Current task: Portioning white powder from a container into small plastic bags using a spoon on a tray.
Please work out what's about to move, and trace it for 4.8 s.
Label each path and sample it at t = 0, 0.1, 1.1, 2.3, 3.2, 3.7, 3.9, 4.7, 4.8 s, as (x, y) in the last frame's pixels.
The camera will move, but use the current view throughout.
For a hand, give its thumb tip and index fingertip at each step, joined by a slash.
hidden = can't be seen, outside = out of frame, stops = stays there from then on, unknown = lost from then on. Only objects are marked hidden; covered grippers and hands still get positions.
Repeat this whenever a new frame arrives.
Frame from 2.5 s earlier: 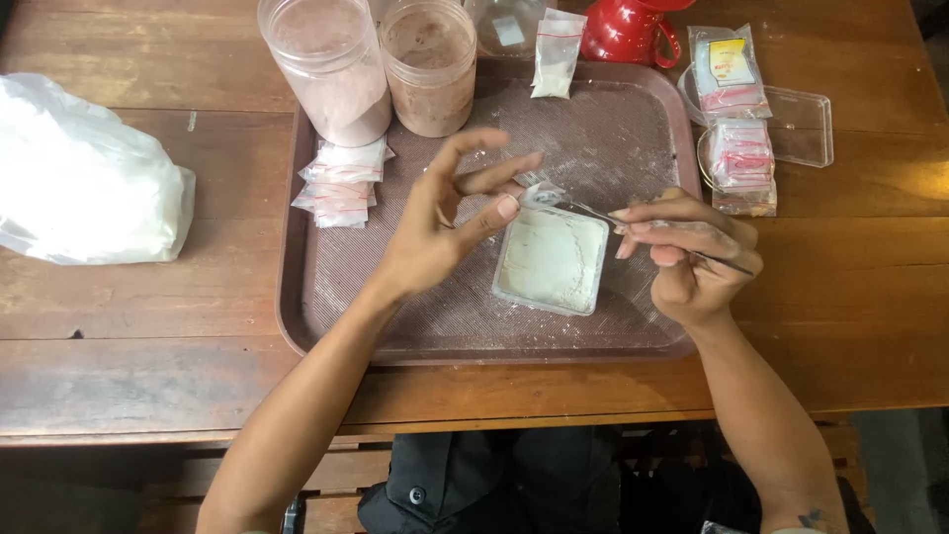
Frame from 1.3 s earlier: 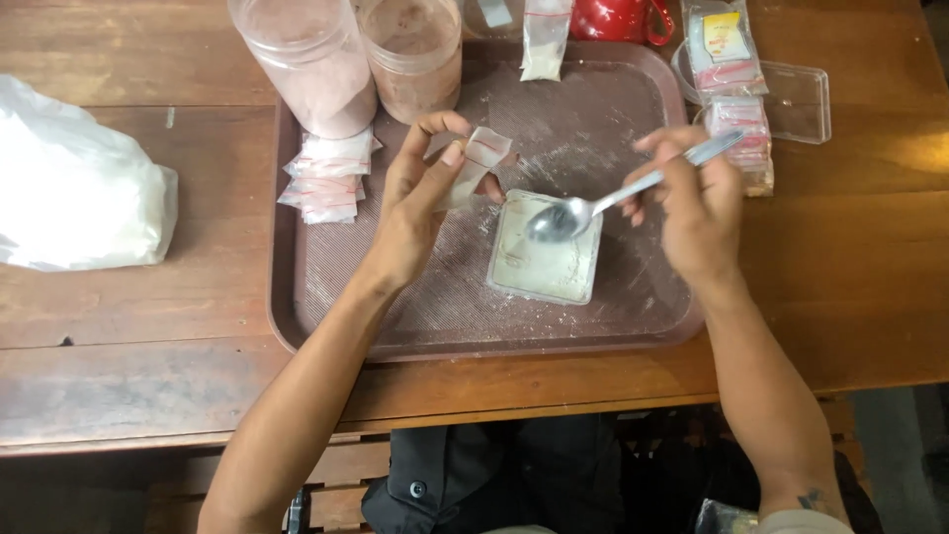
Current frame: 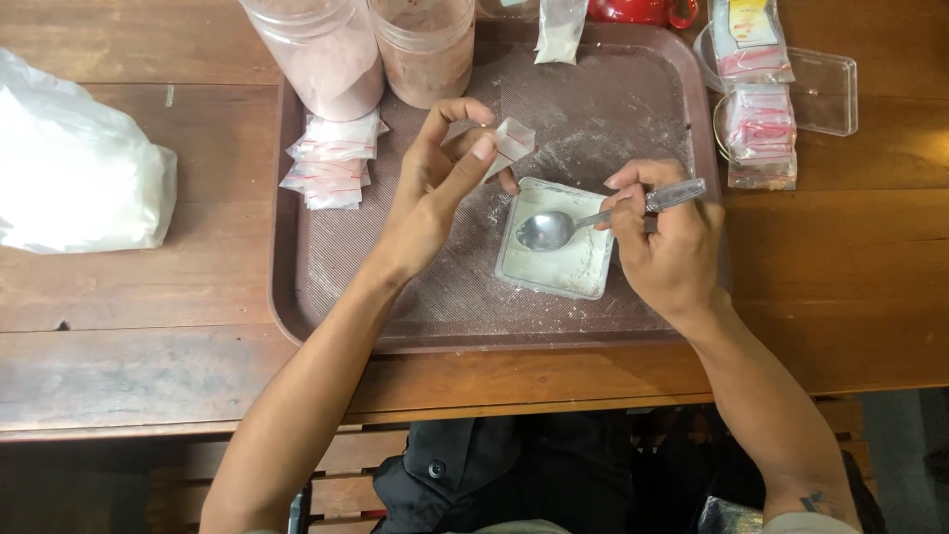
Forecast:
metal spoon: (611, 212) (609, 211) (690, 159) (642, 224) (648, 209) (663, 167) (616, 199) (621, 207) (623, 207)
small clear zip bag: (500, 150) (506, 153) (519, 188) (515, 199) (521, 203) (446, 132) stops
left hand: (493, 146)/(495, 126) (499, 151)/(498, 130) (548, 208)/(547, 141) (522, 190)/(535, 184) (526, 198)/(535, 181) (433, 106)/(463, 90) (409, 99)/(451, 80) (407, 102)/(447, 86) (428, 105)/(454, 92)
right hand: (631, 186)/(621, 180) (628, 185)/(618, 181) (723, 128)/(714, 122) (652, 260)/(623, 228) (688, 228)/(645, 208) (687, 138)/(659, 151) (632, 170)/(616, 196) (641, 177)/(618, 175) (643, 178)/(627, 173)

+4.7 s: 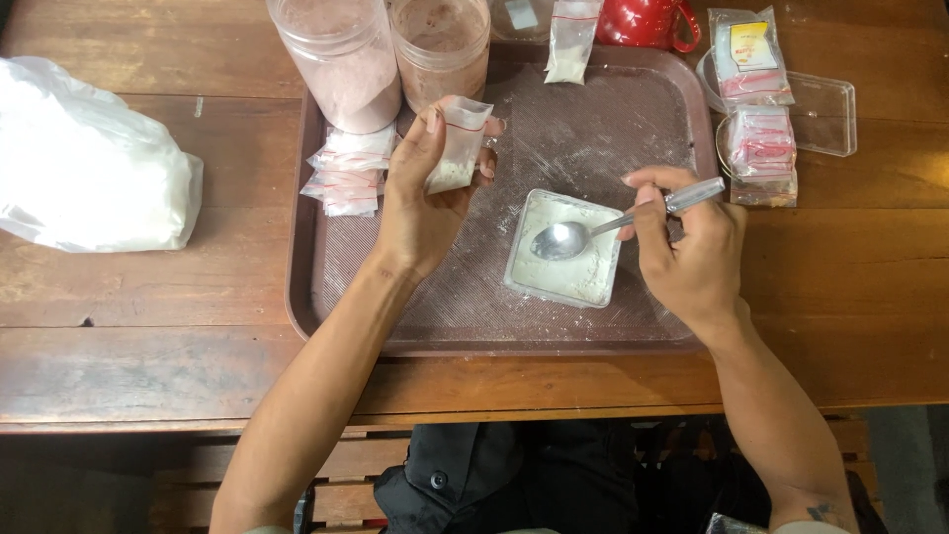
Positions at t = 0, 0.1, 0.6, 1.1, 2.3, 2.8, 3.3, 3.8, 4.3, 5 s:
metal spoon: (627, 218) (629, 219) (612, 227) (651, 200) (645, 230) (646, 246) (710, 198) (641, 196) (660, 188) (631, 224)
small clear zip bag: (458, 145) (463, 144) (472, 144) (492, 161) (542, 211) (540, 215) (491, 167) (453, 148) (446, 145) (463, 156)
left hand: (428, 116)/(465, 102) (447, 119)/(471, 107) (463, 129)/(472, 114) (523, 161)/(497, 109) (539, 198)/(552, 191) (546, 209)/(563, 192) (467, 138)/(514, 131) (405, 110)/(478, 110) (398, 114)/(473, 112) (413, 125)/(489, 123)
right hand: (647, 191)/(625, 188) (648, 191)/(633, 186) (625, 204)/(610, 191) (669, 168)/(646, 163) (672, 261)/(637, 224) (654, 281)/(622, 243) (765, 203)/(745, 199) (684, 150)/(668, 176) (721, 126)/(689, 173) (676, 189)/(639, 226)

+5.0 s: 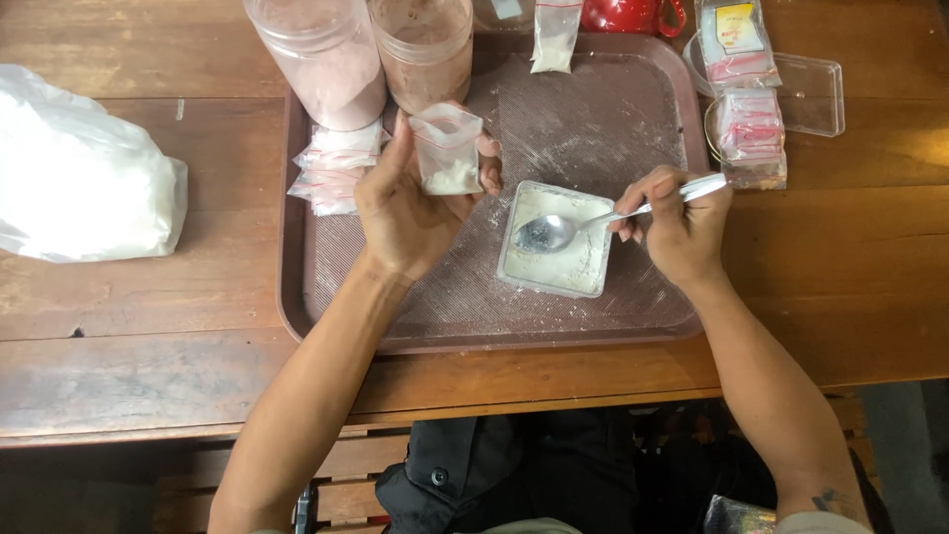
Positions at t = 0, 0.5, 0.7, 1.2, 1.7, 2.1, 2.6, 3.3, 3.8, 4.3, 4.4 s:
metal spoon: (620, 214) (610, 222) (626, 218) (617, 226) (610, 223) (599, 216) (619, 198) (678, 170) (653, 194) (626, 231) (629, 222)
small clear zip bag: (448, 151) (460, 158) (467, 161) (476, 167) (477, 169) (476, 168) (473, 159) (527, 197) (532, 197) (517, 203) (511, 205)
left hand: (395, 122)/(473, 117) (413, 132)/(478, 121) (423, 136)/(484, 125) (439, 146)/(497, 132) (440, 147)/(498, 135) (451, 145)/(497, 146) (453, 137)/(492, 141) (547, 221)/(534, 166) (543, 198)/(550, 176) (516, 192)/(532, 196) (508, 191)/(532, 184)
right hand: (663, 177)/(628, 215) (628, 200)/(610, 229) (650, 195)/(624, 224) (628, 196)/(621, 234) (626, 180)/(611, 225) (598, 178)/(605, 217) (633, 143)/(615, 194) (735, 108)/(695, 168) (677, 209)/(652, 184) (634, 285)/(627, 224) (635, 277)/(625, 228)

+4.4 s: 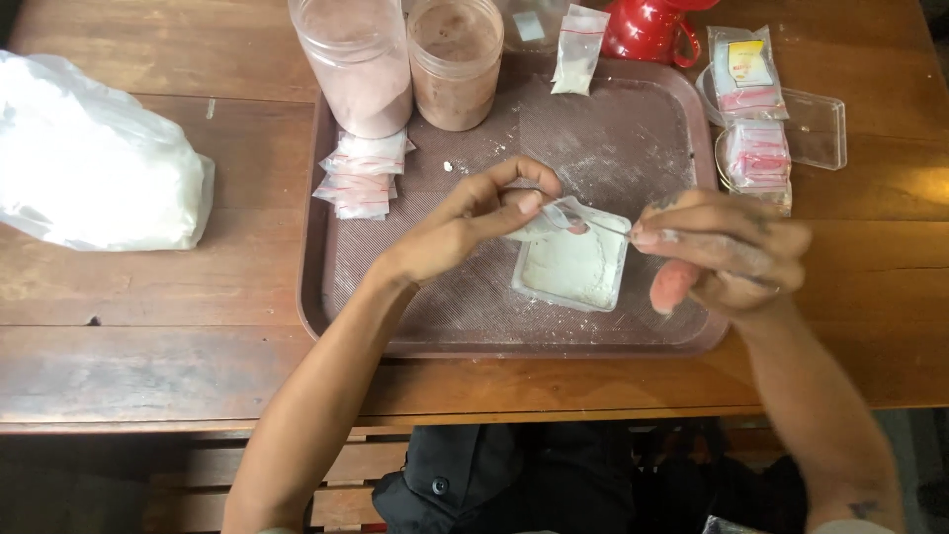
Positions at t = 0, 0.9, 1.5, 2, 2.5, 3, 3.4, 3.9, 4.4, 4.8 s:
metal spoon: (652, 242) (632, 147) (670, 173) (684, 202) (638, 226) (629, 231) (611, 231) (673, 203) (707, 188) (683, 196)
small clear zip bag: (540, 220) (493, 192) (469, 168) (476, 147) (493, 163) (499, 167) (498, 165) (530, 183) (556, 216) (565, 222)
left hand: (539, 206)/(561, 201) (478, 166)/(531, 109) (436, 116)/(491, 119) (433, 125)/(483, 97) (462, 140)/(508, 117) (473, 148)/(514, 124) (477, 146)/(516, 121) (546, 189)/(545, 160) (573, 235)/(569, 176) (580, 246)/(582, 187)
right hand: (656, 294)/(648, 247) (598, 187)/(578, 146) (708, 125)/(683, 167) (732, 171)/(692, 205) (654, 198)/(645, 221) (626, 245)/(638, 235) (606, 240)/(612, 235) (696, 165)/(676, 196) (773, 157)/(720, 188) (729, 172)/(689, 194)

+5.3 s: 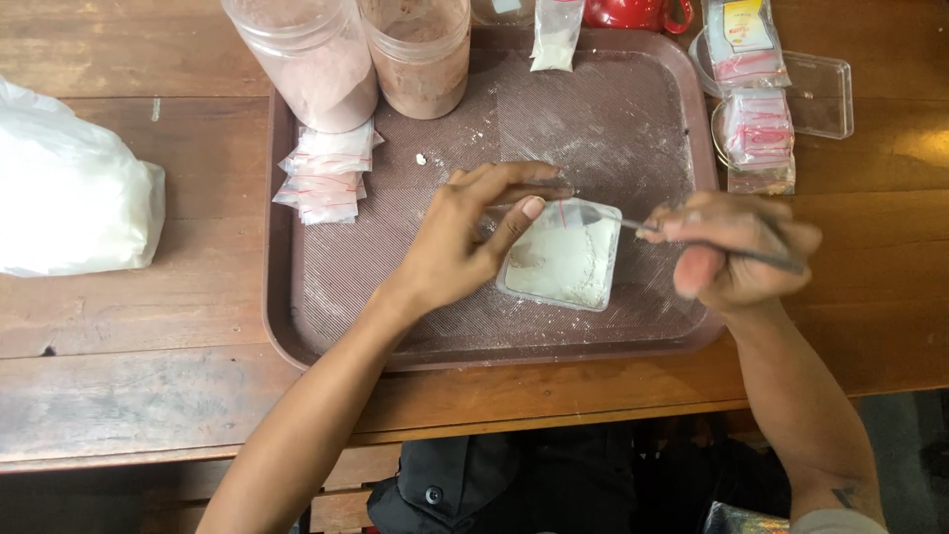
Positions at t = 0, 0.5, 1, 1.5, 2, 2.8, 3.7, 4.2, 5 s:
metal spoon: (670, 234) (662, 246) (664, 235) (709, 167) (660, 187) (591, 226) (616, 192) (650, 171) (660, 158)
small clear zip bag: (546, 217) (537, 220) (518, 217) (462, 152) (432, 144) (457, 152) (473, 153) (489, 158) (543, 201)
left hand: (539, 207)/(556, 173) (531, 213)/(568, 193) (523, 236)/(548, 171) (420, 156)/(489, 103) (391, 135)/(446, 65) (433, 156)/(474, 94) (448, 167)/(484, 94) (500, 176)/(498, 120) (560, 232)/(547, 171)
right hand: (693, 275)/(677, 238) (672, 305)/(668, 253) (676, 230)/(669, 230) (743, 164)/(728, 167) (660, 170)/(656, 167) (596, 215)/(626, 206) (609, 181)/(649, 159) (653, 156)/(692, 129) (667, 136)/(720, 119)

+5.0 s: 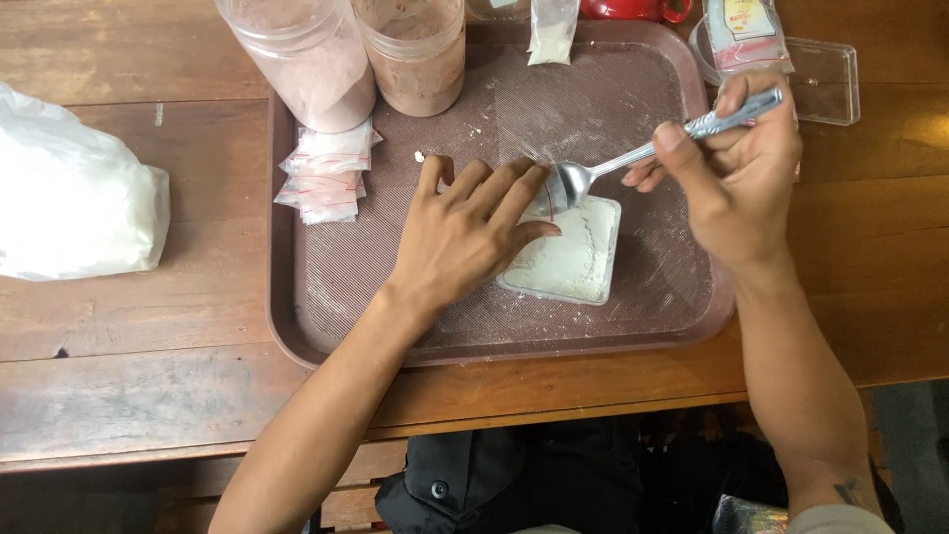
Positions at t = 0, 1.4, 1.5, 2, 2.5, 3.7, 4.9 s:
metal spoon: (655, 148) (641, 227) (642, 233) (634, 251) (700, 198) (614, 189) (612, 204)
small clear zip bag: (540, 194) (522, 203) (520, 205) (519, 199) (505, 182) (481, 170) (482, 174)
left hand: (557, 225)/(542, 164) (510, 191)/(527, 178) (510, 195)/(527, 177) (506, 188)/(496, 154) (500, 179)/(516, 151) (464, 168)/(492, 140) (469, 171)/(496, 144)
right hand: (662, 126)/(715, 106) (652, 245)/(704, 250) (654, 255)/(705, 261) (642, 278)/(679, 288) (833, 220)/(708, 185) (620, 166)/(659, 159) (617, 179)/(657, 181)

